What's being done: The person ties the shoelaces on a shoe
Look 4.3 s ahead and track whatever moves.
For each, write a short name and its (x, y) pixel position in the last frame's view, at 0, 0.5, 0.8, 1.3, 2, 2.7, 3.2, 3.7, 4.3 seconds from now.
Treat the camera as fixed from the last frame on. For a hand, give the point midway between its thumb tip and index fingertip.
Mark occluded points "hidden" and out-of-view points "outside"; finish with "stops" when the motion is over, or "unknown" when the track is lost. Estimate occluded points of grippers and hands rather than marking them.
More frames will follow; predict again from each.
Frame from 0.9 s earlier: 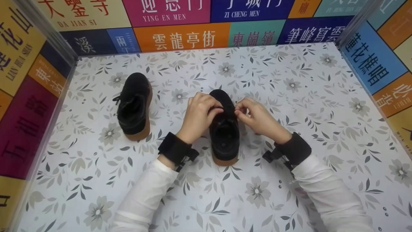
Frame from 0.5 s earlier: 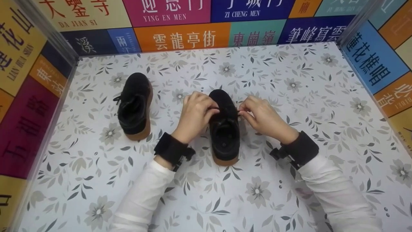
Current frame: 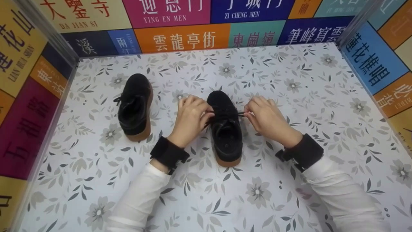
black suede shoe with brown sole: (225, 128) (225, 128) (226, 128) (225, 128) (226, 129) (225, 128) (224, 127) (198, 109) (176, 101)
left hand: (218, 109) (213, 112) (210, 114) (208, 117) (212, 114) (219, 130) (220, 127) (194, 108) (174, 102)
right hand: (249, 110) (251, 110) (250, 112) (249, 115) (245, 115) (245, 125) (242, 124) (215, 104) (191, 95)

